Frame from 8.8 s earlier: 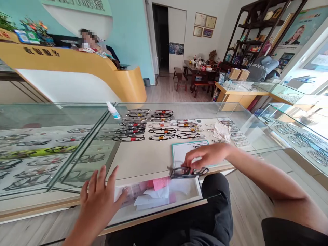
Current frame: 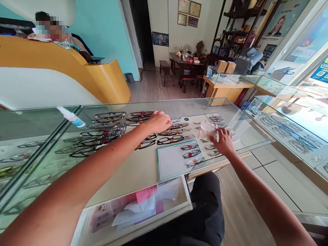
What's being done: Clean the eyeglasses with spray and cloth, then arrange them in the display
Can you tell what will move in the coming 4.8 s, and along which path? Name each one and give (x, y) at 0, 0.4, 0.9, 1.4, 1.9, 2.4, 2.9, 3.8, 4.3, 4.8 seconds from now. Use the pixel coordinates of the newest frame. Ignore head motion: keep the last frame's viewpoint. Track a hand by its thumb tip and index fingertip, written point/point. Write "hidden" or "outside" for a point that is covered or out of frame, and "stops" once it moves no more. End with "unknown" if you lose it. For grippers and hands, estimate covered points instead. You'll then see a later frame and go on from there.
thin metal-framed eyeglasses: (171, 123) (175, 173) (172, 170) (165, 148) (167, 146) hidden hidden hidden hidden hidden
left hand: (173, 124)/(170, 122) (177, 176)/(179, 174) (174, 183)/(172, 174) (172, 154)/(168, 144) (175, 150)/(171, 142) (179, 159)/(175, 147) (174, 196)/(173, 203) (169, 141)/(168, 135) (170, 141)/(169, 137) (169, 144)/(169, 141)

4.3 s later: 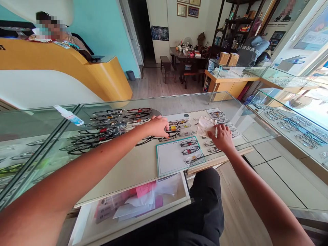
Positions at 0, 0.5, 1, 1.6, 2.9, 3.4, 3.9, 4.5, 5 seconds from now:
bunch of dark eyeglasses with tags: (171, 131) (172, 134) (170, 148) (170, 150) (157, 209) (160, 199) (170, 163) (174, 159) (174, 160)
left hand: (167, 137)/(167, 133) (167, 141)/(167, 138) (164, 153)/(163, 151) (164, 155)/(162, 153) (140, 231)/(144, 220) (154, 205)/(151, 201) (166, 169)/(166, 167) (171, 165)/(170, 162) (174, 166)/(170, 163)

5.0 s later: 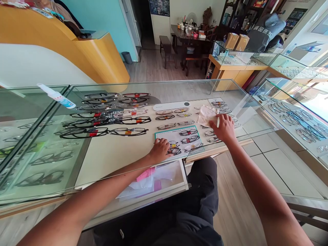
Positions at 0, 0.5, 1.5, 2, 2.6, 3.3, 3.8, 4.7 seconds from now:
left hand: (172, 154)/(168, 151) (175, 147)/(168, 148) (175, 141)/(171, 137) (174, 140)/(172, 136) (167, 136)/(167, 138) (167, 136)/(169, 137) (167, 146)/(168, 147) (168, 143)/(170, 146)

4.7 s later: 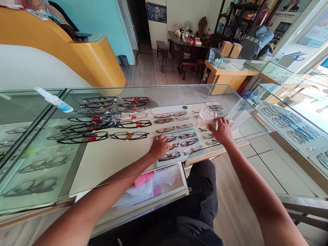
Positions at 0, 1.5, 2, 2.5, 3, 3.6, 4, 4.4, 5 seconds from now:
bunch of black-framed eyeglasses: (131, 130) (135, 128) (140, 129) (142, 130) (127, 192) (139, 168) (144, 160) stops
left hand: (167, 146)/(168, 150) (12, 164)/outside (12, 164)/outside (14, 164)/outside stops
right hand: (210, 125)/(213, 120) (125, 135)/(133, 131) (137, 133)/(137, 132) (140, 135)/(143, 135) (118, 203)/(124, 200) (137, 176)/(140, 175) (143, 166)/(143, 165) (143, 164)/(144, 163) (142, 169)/(144, 167)

